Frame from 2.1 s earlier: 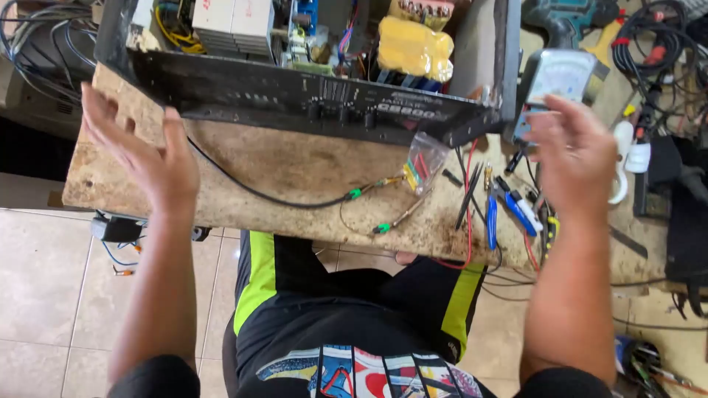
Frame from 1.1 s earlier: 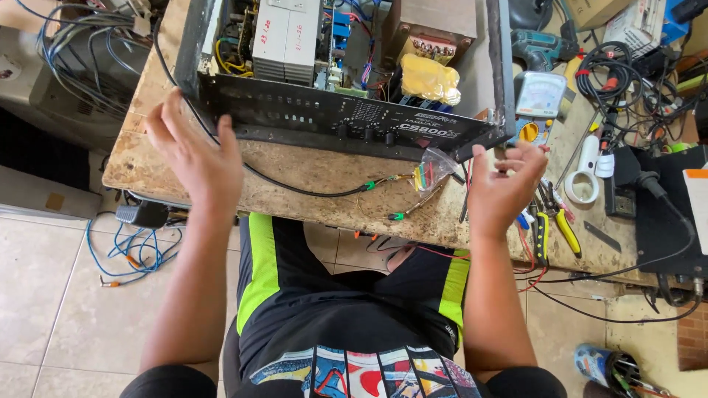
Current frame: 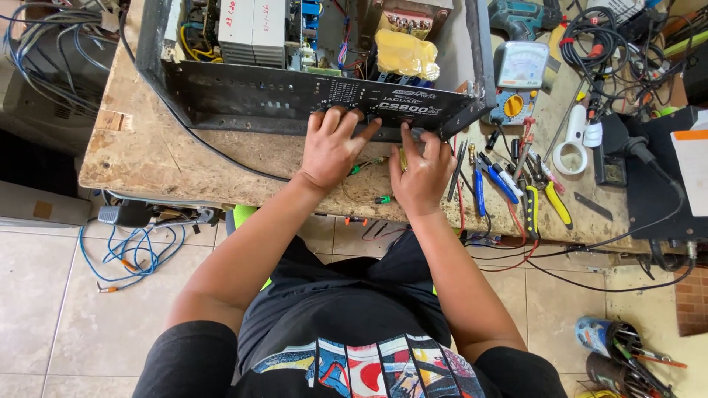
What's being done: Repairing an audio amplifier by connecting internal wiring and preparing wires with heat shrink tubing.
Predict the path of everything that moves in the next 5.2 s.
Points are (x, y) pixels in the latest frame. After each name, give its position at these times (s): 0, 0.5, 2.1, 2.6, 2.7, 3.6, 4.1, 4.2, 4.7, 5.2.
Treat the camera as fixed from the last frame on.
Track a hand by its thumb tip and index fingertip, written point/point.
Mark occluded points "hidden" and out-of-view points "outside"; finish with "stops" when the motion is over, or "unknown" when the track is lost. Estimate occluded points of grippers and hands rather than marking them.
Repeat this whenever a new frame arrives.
black audio cable with green-banded jack plugs: (277, 178) (277, 178) hidden hidden outside outside outside outside hidden hidden
right hand: (396, 148)/(403, 128) (439, 148)/(430, 135) outside outside outside outside outside outside outside (485, 36)/(497, 28)

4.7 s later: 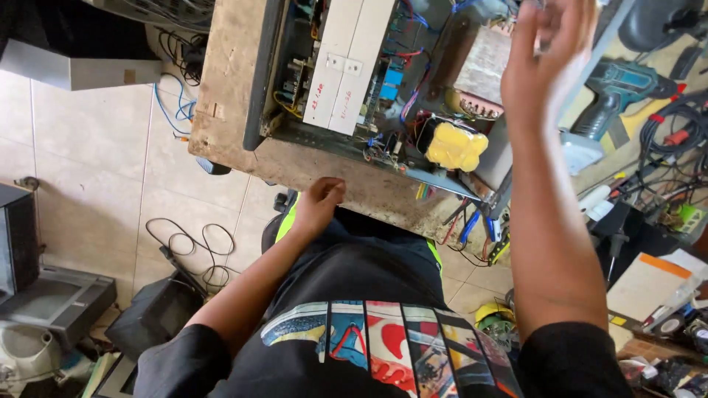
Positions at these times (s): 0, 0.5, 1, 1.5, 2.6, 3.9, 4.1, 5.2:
left hand: (338, 187)/(338, 182) (366, 169)/(359, 163) (364, 164)/(362, 162) (366, 165)/(363, 164) (370, 165)/(364, 164) (370, 164)/(362, 157) (372, 164)/(364, 157) (369, 170)/(363, 160)
right hand: (496, 35)/(502, 29) (518, 179)/(542, 163) (528, 150)/(540, 140) (531, 149)/(543, 138) stops

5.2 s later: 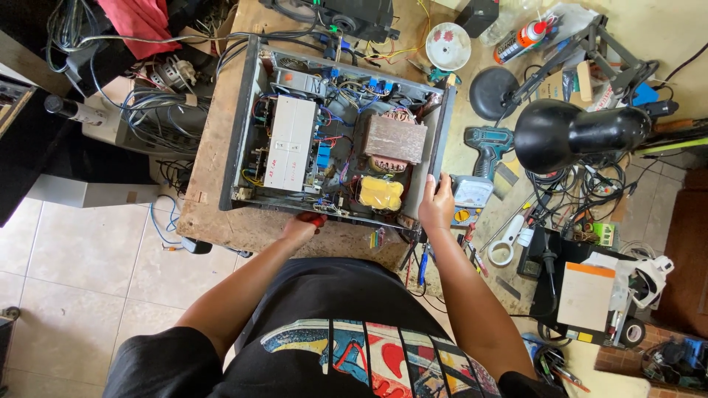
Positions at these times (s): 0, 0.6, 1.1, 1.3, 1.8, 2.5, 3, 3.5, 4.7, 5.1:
black audio cable with green-banded jack plugs: (317, 15) (317, 15) (317, 15) (317, 15) (317, 15) (317, 15) (317, 15) (317, 15) (317, 15) (302, 7)
left hand: (327, 222)/(323, 217) (329, 220)/(323, 218) (327, 221)/(324, 219) (327, 221)/(324, 218) (328, 221)/(323, 216) (327, 221)/(322, 216) (327, 220)/(321, 216) (327, 220)/(321, 215) (326, 230)/(321, 232) (323, 231)/(321, 237)
right hand: (433, 177)/(438, 173) (432, 177)/(438, 173) (432, 177)/(439, 172) (433, 177)/(439, 172) (432, 177)/(439, 173) (432, 177)/(440, 173) (432, 177)/(439, 173) (431, 177)/(438, 172) (349, 58)/(353, 57) (337, 52)/(346, 58)

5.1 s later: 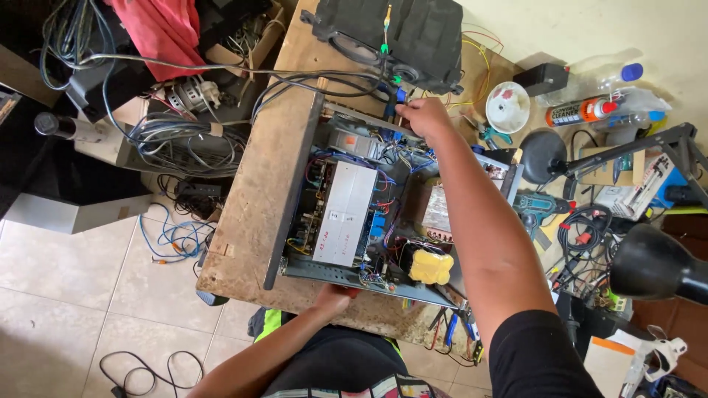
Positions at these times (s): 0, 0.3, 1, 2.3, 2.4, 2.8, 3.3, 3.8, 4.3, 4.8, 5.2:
black audio cable with green-banded jack plugs: (383, 64) (384, 62) (388, 61) (389, 63) (390, 61) (384, 60) (385, 60) (377, 46) (383, 49) (407, 34) (407, 50)
left hand: (359, 289)/(355, 294) (355, 288)/(352, 288) (354, 291)/(348, 286) (353, 293)/(345, 283) (352, 293)/(345, 284) (351, 291)/(350, 288) (355, 295)/(354, 299) (357, 293)/(356, 297) (357, 295)/(358, 297) (360, 297)/(359, 299) (359, 299)/(361, 304)
right hand: (399, 103)/(405, 108) (397, 104)/(402, 111) (399, 107)/(404, 113) (401, 112)/(406, 117) (402, 111)/(408, 117) (397, 108)/(401, 114) (437, 42)/(431, 42) (396, 51)/(386, 15) (391, 40)/(380, 22) (420, 40)/(415, 26) (412, 72)/(406, 68)

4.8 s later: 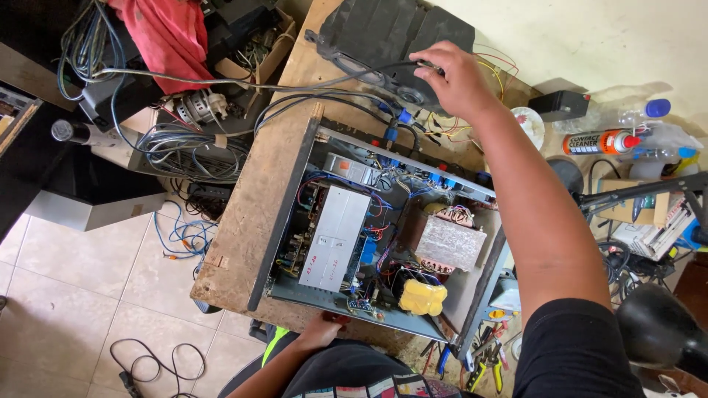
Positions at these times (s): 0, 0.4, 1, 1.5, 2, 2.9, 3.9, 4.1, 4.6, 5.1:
black audio cable with green-banded jack plugs: (404, 64) (406, 79) (411, 89) (412, 93) (414, 93) (405, 100) stops
right hand: (416, 72)/(413, 56) (409, 102)/(405, 95) (406, 107)/(407, 106) (400, 134)/(407, 109) (402, 134)/(405, 113) (411, 110)/(429, 91) (392, 142)/(399, 148) (392, 139)/(398, 146) (389, 143)/(398, 150) (386, 147)/(398, 155)

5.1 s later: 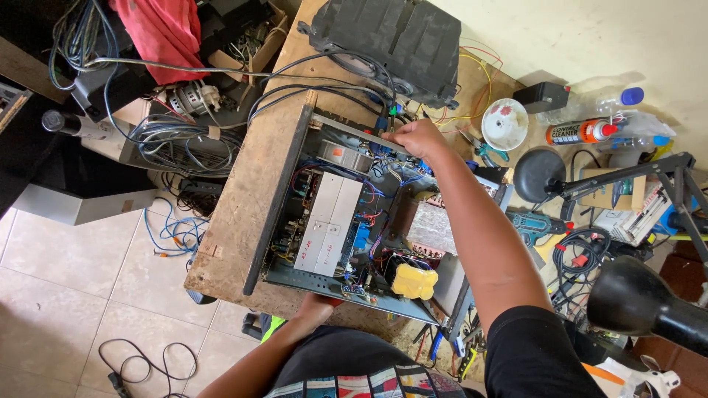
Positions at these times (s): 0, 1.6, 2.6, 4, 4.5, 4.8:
black audio cable with green-banded jack plugs: (393, 93) (372, 99) (395, 94) (395, 86) (392, 90) (392, 93)
right hand: (378, 134)/(389, 142) (381, 128)/(393, 128) (381, 134)/(391, 140) (387, 126)/(390, 133) (384, 128)/(391, 132) (382, 133)/(389, 139)

